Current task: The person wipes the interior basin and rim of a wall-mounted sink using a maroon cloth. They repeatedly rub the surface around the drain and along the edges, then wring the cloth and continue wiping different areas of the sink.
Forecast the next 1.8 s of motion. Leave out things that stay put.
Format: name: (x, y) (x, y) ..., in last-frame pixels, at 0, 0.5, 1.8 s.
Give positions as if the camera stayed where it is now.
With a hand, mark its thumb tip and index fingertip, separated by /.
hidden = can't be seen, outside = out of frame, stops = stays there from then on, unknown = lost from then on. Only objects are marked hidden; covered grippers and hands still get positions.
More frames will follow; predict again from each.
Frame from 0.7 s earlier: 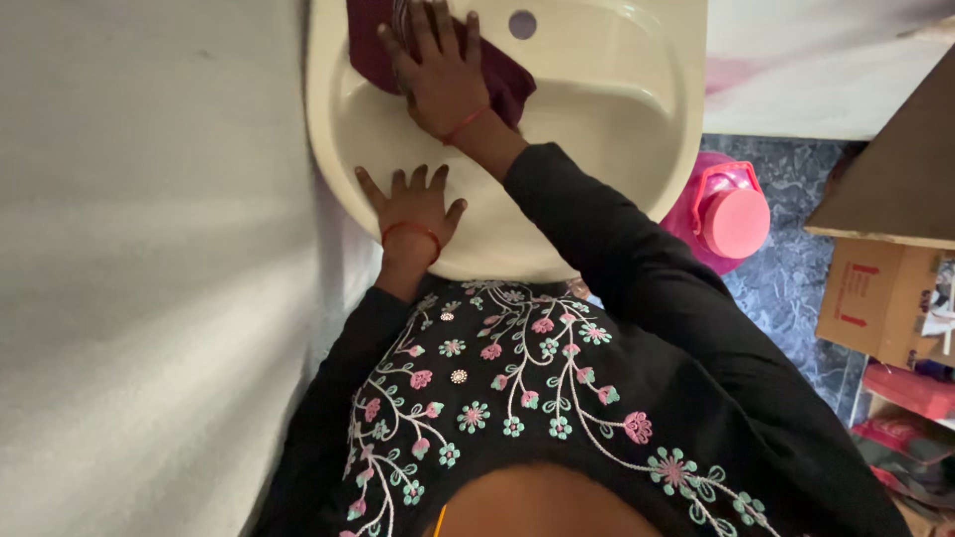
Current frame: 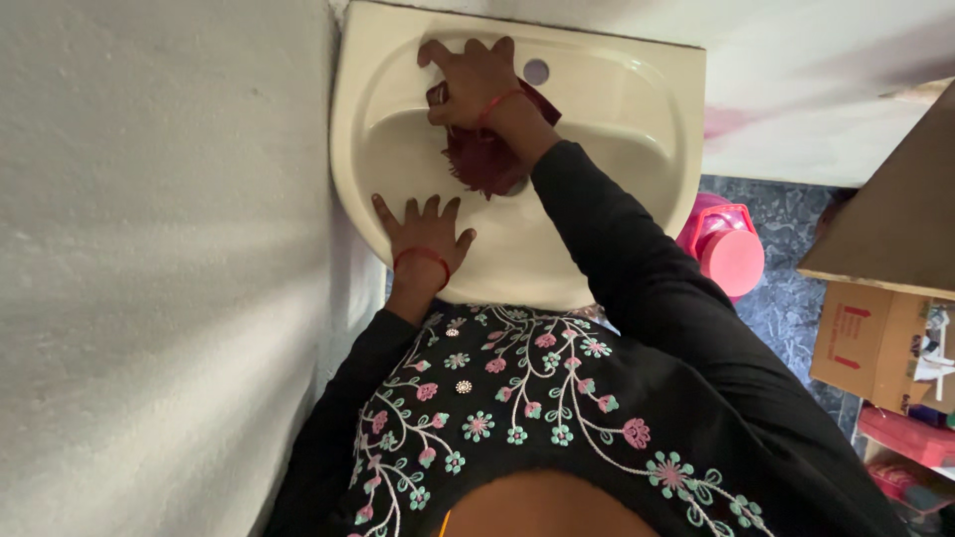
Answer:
maroon cloth: (488, 137) (484, 135) (480, 283)
right hand: (438, 118)/(429, 67) (433, 115)/(428, 68) (523, 308)/(481, 281)

